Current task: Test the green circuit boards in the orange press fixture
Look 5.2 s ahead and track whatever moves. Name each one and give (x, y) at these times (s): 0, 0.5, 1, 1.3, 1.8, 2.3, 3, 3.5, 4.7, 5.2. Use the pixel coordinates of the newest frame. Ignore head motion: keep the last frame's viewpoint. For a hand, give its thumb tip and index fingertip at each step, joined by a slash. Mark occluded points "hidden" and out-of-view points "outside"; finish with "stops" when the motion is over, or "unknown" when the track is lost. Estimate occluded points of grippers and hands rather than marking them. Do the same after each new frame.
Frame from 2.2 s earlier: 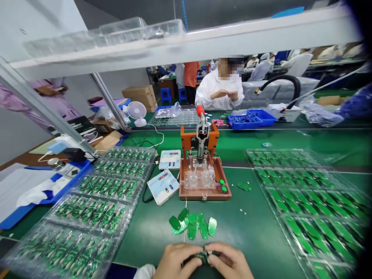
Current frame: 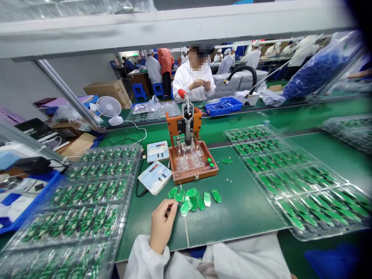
press lever with red handle: (182, 94) (182, 94) (182, 94) (182, 94) (182, 94) (182, 94) (182, 93) (194, 111) (192, 136) (191, 137)
green circuit board: (216, 195) (216, 195) (220, 194) (220, 192) (198, 160) (197, 161) (195, 160) (195, 160) (195, 160) hidden
green circuit board: (186, 207) (186, 207) (185, 205) (184, 200) (182, 163) stops
left hand: (176, 204)/(177, 207) (182, 212)/(190, 207) (187, 212)/(187, 206) (186, 202)/(184, 195) (186, 166)/(184, 161) (185, 166)/(185, 163) (193, 189)/(198, 182) (191, 189)/(198, 185) (180, 173)/(176, 173) (163, 178)/(160, 155)

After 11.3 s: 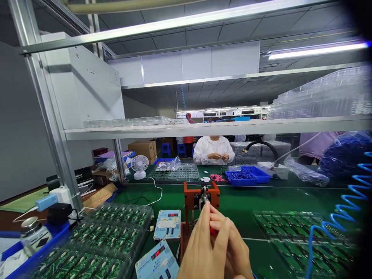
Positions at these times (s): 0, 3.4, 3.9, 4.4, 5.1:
press lever with red handle: (213, 229) (201, 168) stops

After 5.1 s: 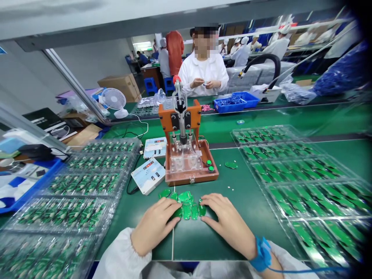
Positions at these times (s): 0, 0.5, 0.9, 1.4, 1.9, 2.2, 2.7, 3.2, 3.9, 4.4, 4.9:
press lever with red handle: (177, 81) (177, 81) (177, 81) (177, 81) (177, 81) (177, 81) (177, 81) (177, 64) (182, 134) stops
green circuit board: (202, 209) (198, 166) (193, 164) stops
green circuit board: (177, 213) (172, 220) (165, 221) (163, 216) (179, 165) stops
left hand: (177, 217)/(182, 207) (158, 228)/(173, 225) (163, 230)/(166, 222) (161, 218)/(163, 215) (180, 168)/(181, 165) (180, 168)/(181, 166) (181, 176)/(175, 185) (195, 192)/(187, 199) (197, 191)/(189, 198) (200, 196)/(189, 198) (158, 170)/(159, 156)
right hand: (203, 218)/(201, 208) (200, 172)/(196, 165) (194, 167)/(190, 162) (192, 168)/(190, 164) (192, 168)/(190, 164) (192, 168)/(190, 164) (210, 126)/(209, 120) (174, 55)/(165, 55) (186, 147)/(174, 138) (189, 147)/(177, 135) (189, 146)/(176, 135)

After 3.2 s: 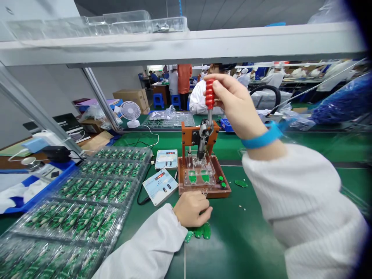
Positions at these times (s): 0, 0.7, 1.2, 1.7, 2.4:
press lever with red handle: (210, 94) (209, 149) stops
left hand: (210, 207)/(201, 214) (213, 206)/(203, 213) (214, 211)/(203, 213) (171, 181)/(171, 167) (166, 188)/(169, 164)
right hand: (210, 88)/(201, 87) (212, 161)/(206, 152) stops

